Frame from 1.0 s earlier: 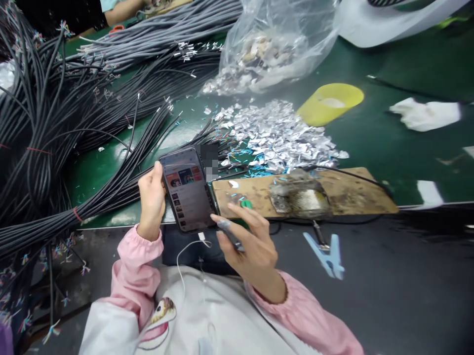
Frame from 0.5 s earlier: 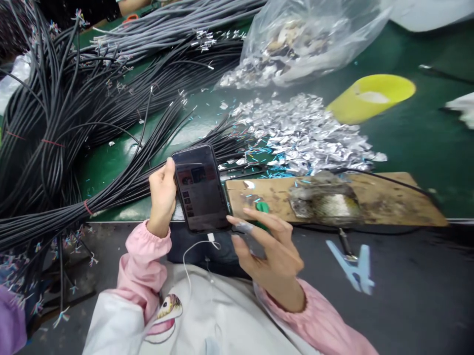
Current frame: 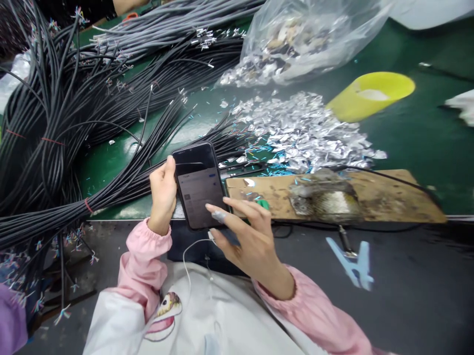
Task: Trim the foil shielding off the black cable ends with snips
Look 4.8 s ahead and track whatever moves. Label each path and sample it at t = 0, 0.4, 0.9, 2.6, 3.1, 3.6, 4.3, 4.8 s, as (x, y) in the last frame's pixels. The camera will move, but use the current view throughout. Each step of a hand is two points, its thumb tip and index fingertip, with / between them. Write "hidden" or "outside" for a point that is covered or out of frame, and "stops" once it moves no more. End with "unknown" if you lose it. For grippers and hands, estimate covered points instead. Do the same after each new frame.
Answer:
black smartphone: (199, 187) (199, 188) (200, 189) hidden (200, 188) (200, 188) (200, 189) (199, 197)
right hand: (213, 224)/(209, 213) (209, 223)/(205, 214) (215, 226)/(209, 221) (205, 211)/(204, 198) (211, 217)/(226, 194) (207, 225)/(221, 201) (203, 221)/(231, 190) (196, 232)/(228, 232)

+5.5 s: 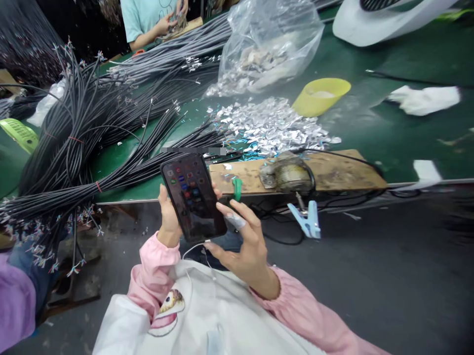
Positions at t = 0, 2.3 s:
black smartphone: (193, 196) (176, 252)
left hand: (160, 180)/(206, 180) (144, 237)/(187, 234)

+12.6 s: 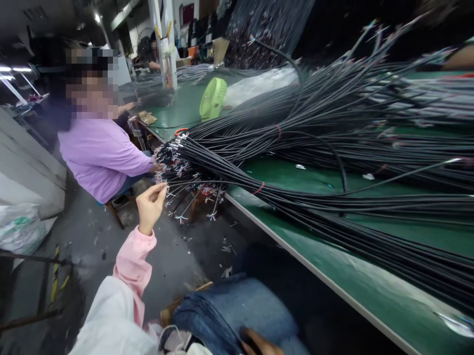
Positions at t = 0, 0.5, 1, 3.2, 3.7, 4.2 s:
left hand: (167, 189)/(168, 185) (177, 157)/(178, 157) (182, 151)/(177, 158) unknown

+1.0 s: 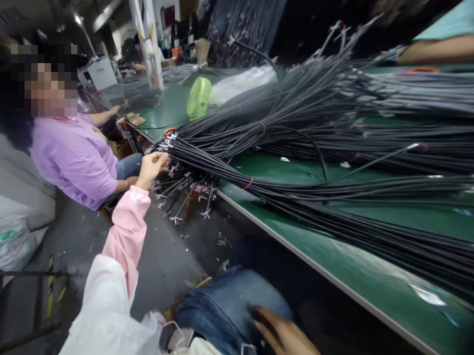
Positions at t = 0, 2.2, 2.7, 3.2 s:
right hand: (259, 318)/(247, 310) (211, 259)/(204, 251) (258, 337)/(243, 319) unknown

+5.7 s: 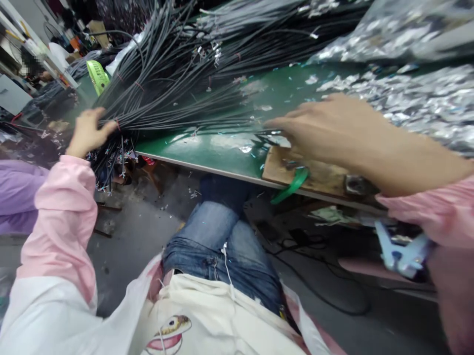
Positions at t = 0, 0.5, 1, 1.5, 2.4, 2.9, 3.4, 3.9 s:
black cable bundle with red band: (141, 118) (115, 131) (115, 131) (115, 131) (114, 124) (130, 129) (132, 121) (130, 127)
small black snips: (273, 133) (286, 134) (305, 113) (329, 88) (252, 132) (303, 93) (329, 76) (392, 41)
left hand: (116, 122)/(102, 110) (231, 158)/(215, 139) unknown
right hand: (284, 140)/(272, 135) (307, 125)/(282, 135) unknown

